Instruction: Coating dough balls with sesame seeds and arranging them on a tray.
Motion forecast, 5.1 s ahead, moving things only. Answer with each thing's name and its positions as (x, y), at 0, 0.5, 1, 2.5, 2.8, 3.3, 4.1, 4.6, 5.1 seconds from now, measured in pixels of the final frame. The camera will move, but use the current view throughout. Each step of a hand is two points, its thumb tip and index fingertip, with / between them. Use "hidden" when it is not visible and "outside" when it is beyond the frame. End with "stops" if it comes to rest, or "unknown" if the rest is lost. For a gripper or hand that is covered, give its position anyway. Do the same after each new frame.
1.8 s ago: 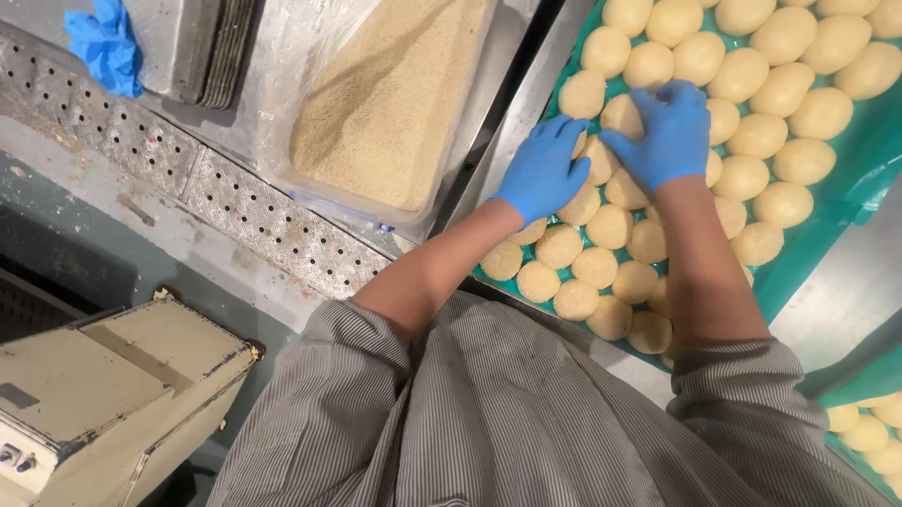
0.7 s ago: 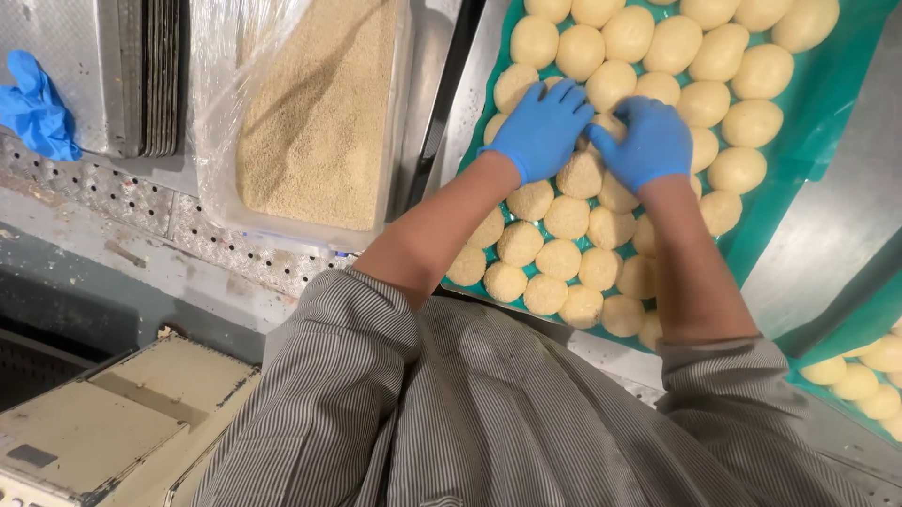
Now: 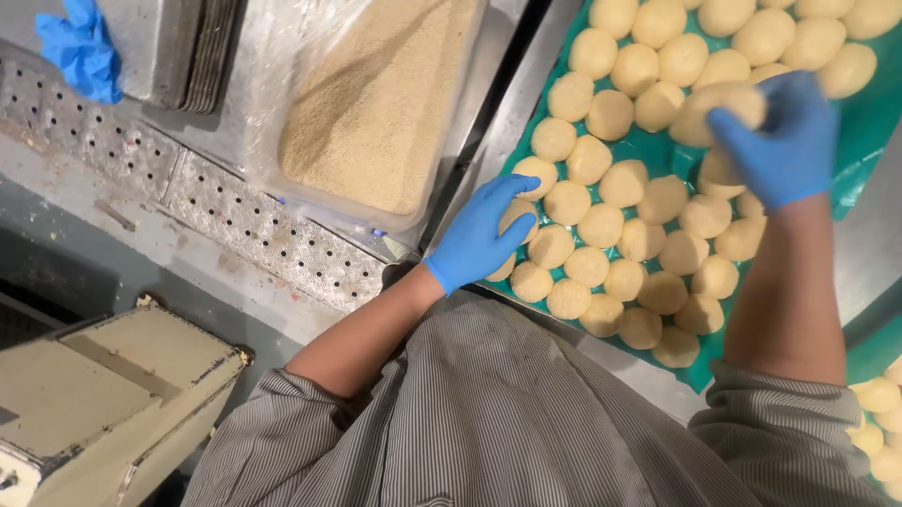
dough ball: (722, 169) (365, 191) (300, 194) (577, 179) (700, 169) (695, 168) (688, 151) stops
dough ball: (716, 113) (375, 133) (398, 66) (641, 153) (648, 139) stops
dough ball: (730, 171) (730, 171) (730, 171) (730, 171) (730, 171) (730, 171) (713, 179) (712, 183) (716, 176)
left hand: (530, 223)/(535, 181) (392, 179)/(390, 151) (306, 192)/(329, 166) (540, 162)/(559, 143) (604, 173)/(600, 146) (559, 185)/(564, 160) (551, 195)/(556, 182) (550, 194)/(554, 175) (542, 195)/(547, 178)
right hand: (707, 130)/(745, 114) (410, 126)/(403, 105) (426, 45)/(414, 40) (627, 180)/(650, 132) (643, 193)/(674, 146) (675, 175)/(699, 149) (687, 189)/(723, 167) (697, 179)/(731, 176) (695, 181)/(726, 165)

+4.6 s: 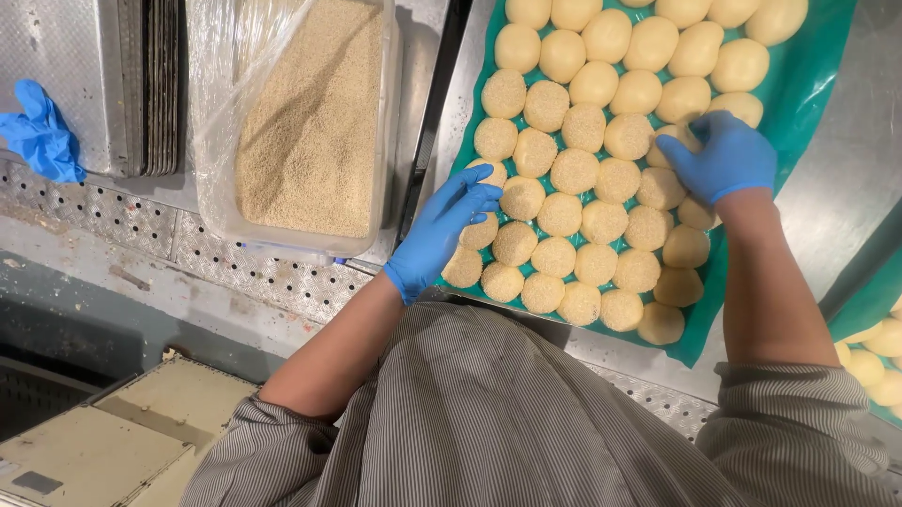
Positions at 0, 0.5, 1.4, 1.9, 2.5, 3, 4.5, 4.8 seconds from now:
dough ball: (671, 146) (675, 137) (629, 178) (313, 172) (293, 163) (274, 155) (713, 154) (713, 154)
dough ball: hidden hidden (669, 88) (345, 83) (317, 83) (701, 108) (665, 133) (665, 133)
left hand: (484, 194)/(493, 171) (476, 196)/(487, 175) (506, 223)/(502, 166) (304, 180)/(311, 153) (320, 153)/(318, 142) (272, 166)/(268, 142) (519, 72)/(527, 38) (524, 68)/(519, 47)
right hand: (657, 144)/(697, 133) (657, 146)/(692, 122) (711, 116)/(688, 104) (376, 72)/(366, 66) (334, 101)/(326, 77) (705, 114)/(726, 88) (547, 77)/(548, 48) (541, 79)/(551, 63)

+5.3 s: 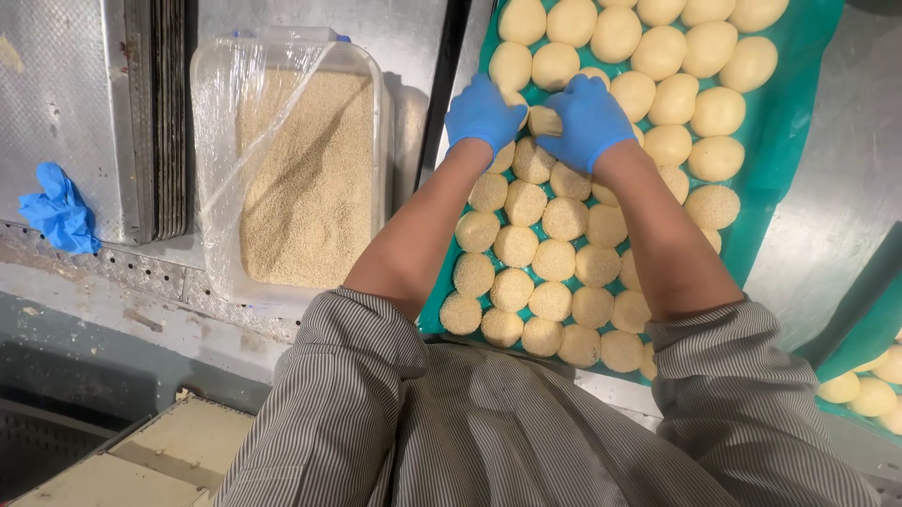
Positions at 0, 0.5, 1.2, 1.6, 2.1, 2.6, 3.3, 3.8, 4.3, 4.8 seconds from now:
dough ball: (512, 104) (524, 93) (278, 245) (262, 253) (239, 264) (315, 255) (515, 122) (549, 101) (543, 105) (565, 103)
dough ball: (545, 120) (581, 106) (384, 199) (427, 147) (484, 79) (496, 89) hidden hidden (522, 100) (522, 100)
left hand: (522, 105)/(490, 85) (525, 117)/(507, 83) (273, 244)/(279, 216) (308, 226)/(300, 212) (228, 259)/(233, 229) (289, 251)/(309, 215) (489, 114)/(504, 93) (521, 127)/(522, 100) (516, 113)/(506, 88) (537, 121)/(524, 87)
right hand: (543, 140)/(548, 109) (584, 110)/(582, 70) (399, 192)/(382, 167) (329, 223)/(327, 217) (496, 73)/(491, 56) (486, 88)/(496, 65) (506, 138)/(506, 73) (534, 124)/(553, 72) (523, 126)/(537, 79) (572, 137)/(587, 101)

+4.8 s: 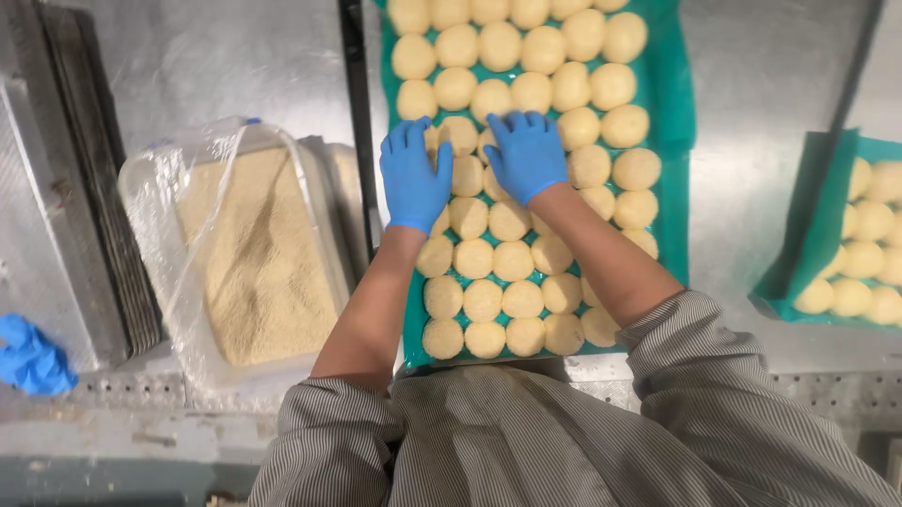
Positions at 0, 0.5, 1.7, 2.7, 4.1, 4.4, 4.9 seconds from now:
dough ball: hidden hidden (529, 131) (239, 389) (305, 343) (307, 321) (321, 242)
dough ball: hidden hidden hidden (302, 231) (496, 105) (473, 117) (491, 124)
left hand: (449, 146)/(429, 120) (479, 172)/(478, 141) (474, 262)/(459, 225) (267, 358)/(278, 330) (287, 354)/(307, 308) (276, 334)/(300, 291) (337, 246)/(332, 230)
right hand: (489, 151)/(490, 118) (487, 154)/(498, 131) (511, 143)/(524, 108) (309, 225)/(301, 204) (503, 88)/(491, 79) (486, 112)/(482, 83) (575, 116)/(568, 94)

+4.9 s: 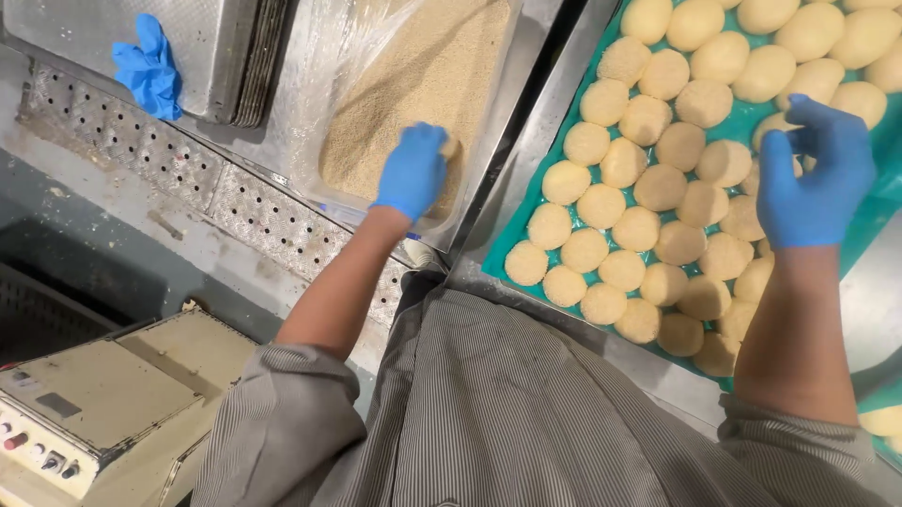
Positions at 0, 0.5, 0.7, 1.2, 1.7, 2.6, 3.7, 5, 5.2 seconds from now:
dough ball: (445, 145) (638, 192) (749, 154) (743, 129) (755, 124) stops
dough ball: (775, 134) (775, 134) (775, 134) (768, 143) (763, 151) (756, 152) (380, 223) (370, 158) (388, 175)
dough ball: (805, 163) (805, 163) (805, 163) (805, 163) hidden hidden (432, 127) (787, 140) (770, 147)
left hand: (439, 159)/(443, 141) (566, 185)/(578, 161) (569, 189)/(578, 162) (531, 199)/(545, 185) (522, 207)/(538, 195) (521, 215)/(538, 202) (403, 210)/(413, 187) (365, 168)/(360, 152) (358, 174)/(363, 147)
right hand: (779, 146)/(789, 119) (585, 221)/(627, 147) (660, 174)/(688, 124) (691, 147)/(732, 113) (751, 158)/(771, 135) (733, 146)/(773, 125) (461, 111)/(448, 94) (830, 140)/(825, 125) (804, 131)/(786, 125)

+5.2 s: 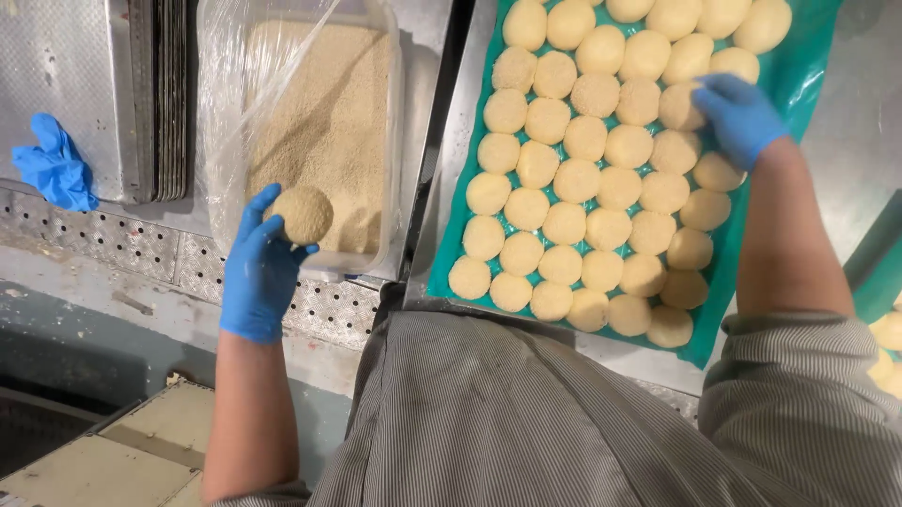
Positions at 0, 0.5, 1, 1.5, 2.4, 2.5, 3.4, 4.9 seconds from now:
dough ball: (302, 214) (635, 178) (753, 133) (773, 111) stops
dough ball: (682, 106) (708, 100) stops
dough ball: (733, 66) (733, 66) (733, 66) (739, 76) (351, 253) (316, 250) hidden (493, 203)
dough ball: (688, 59) (688, 59) (688, 59) (688, 59) (704, 33) (730, 25) (502, 179) (760, 46)
left hand: (279, 217)/(282, 188) (559, 158)/(581, 142) (467, 225)/(481, 203) (430, 243)/(448, 217) (320, 266)/(350, 232) (295, 277)/(309, 231) (356, 199)/(355, 182) (454, 214)/(457, 173)
right hand: (709, 85)/(695, 81) (609, 199)/(622, 124) (737, 133)/(758, 101) (721, 78)/(751, 74) (691, 41)/(730, 21) (728, 26)/outside (513, 175)/(520, 144) (790, 42)/(796, 22)

